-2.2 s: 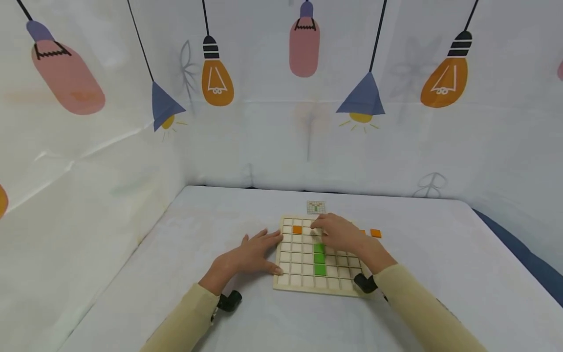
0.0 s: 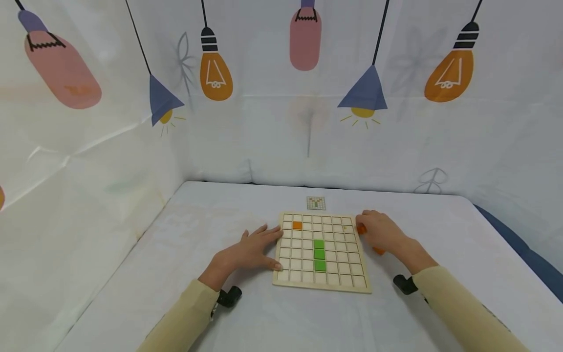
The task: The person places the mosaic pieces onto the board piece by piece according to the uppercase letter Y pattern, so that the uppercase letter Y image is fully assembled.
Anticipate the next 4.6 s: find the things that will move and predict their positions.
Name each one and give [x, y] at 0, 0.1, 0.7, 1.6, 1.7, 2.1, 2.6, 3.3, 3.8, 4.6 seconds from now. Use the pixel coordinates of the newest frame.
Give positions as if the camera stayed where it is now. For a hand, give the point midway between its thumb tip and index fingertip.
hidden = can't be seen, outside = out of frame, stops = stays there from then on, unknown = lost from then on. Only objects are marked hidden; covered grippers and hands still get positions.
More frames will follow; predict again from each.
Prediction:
orange square mosaic tile: [362, 229] [361, 229] [362, 229] [350, 227] [348, 226] [339, 227] [327, 227] [312, 233] [309, 235] [307, 236]
right hand: [364, 233] [364, 233] [365, 235] [353, 232] [350, 231] [342, 232] [330, 233] [314, 238] [309, 240] [310, 238]

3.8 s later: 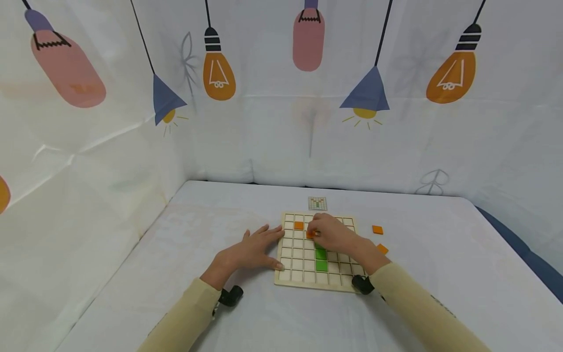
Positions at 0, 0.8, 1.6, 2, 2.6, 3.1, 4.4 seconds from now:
right hand: [311, 240] [312, 237] [319, 240] [326, 241] [343, 235] [360, 232] [380, 235]

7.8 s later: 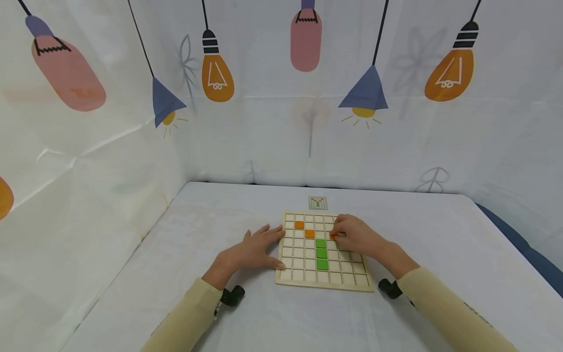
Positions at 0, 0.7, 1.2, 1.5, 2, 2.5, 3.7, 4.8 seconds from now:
orange square mosaic tile: hidden hidden hidden hidden hidden hidden [380, 247] [370, 236]
right hand: [335, 240] [334, 239] [339, 239] [345, 241] [359, 240] [374, 243] [384, 254] [374, 243]

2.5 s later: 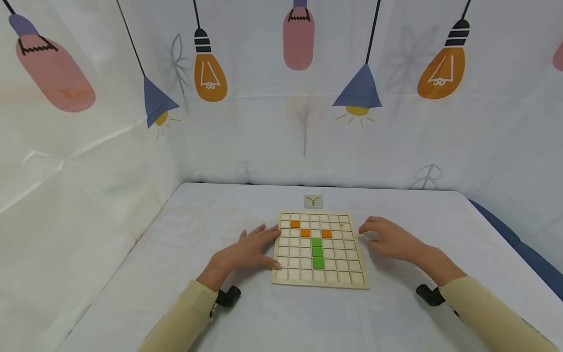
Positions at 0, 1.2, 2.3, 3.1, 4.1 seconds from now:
orange square mosaic tile: hidden [375, 245] [365, 235] [356, 224] [339, 223]
right hand: [369, 241] [379, 252] [370, 241] [359, 230] [339, 229]

